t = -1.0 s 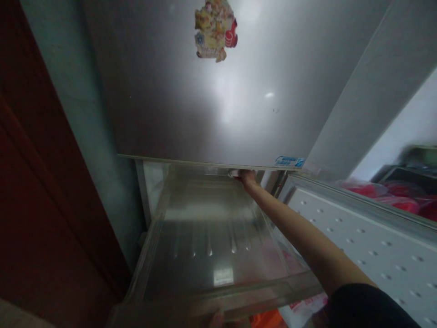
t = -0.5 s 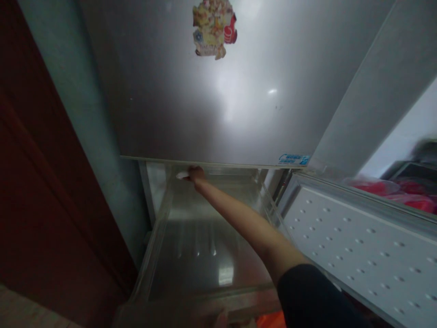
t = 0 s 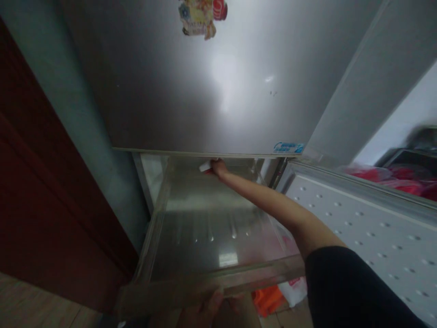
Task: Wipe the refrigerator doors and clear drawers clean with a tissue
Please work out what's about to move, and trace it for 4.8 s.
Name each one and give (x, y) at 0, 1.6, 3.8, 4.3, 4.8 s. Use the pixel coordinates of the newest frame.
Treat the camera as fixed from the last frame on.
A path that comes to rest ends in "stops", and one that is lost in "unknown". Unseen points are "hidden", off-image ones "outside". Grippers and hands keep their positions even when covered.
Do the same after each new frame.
white tissue: hidden (203, 163) (226, 217) (235, 216) (235, 216)
clear plastic refrigerator drawer: hidden (214, 232) hidden (215, 225) (228, 223)

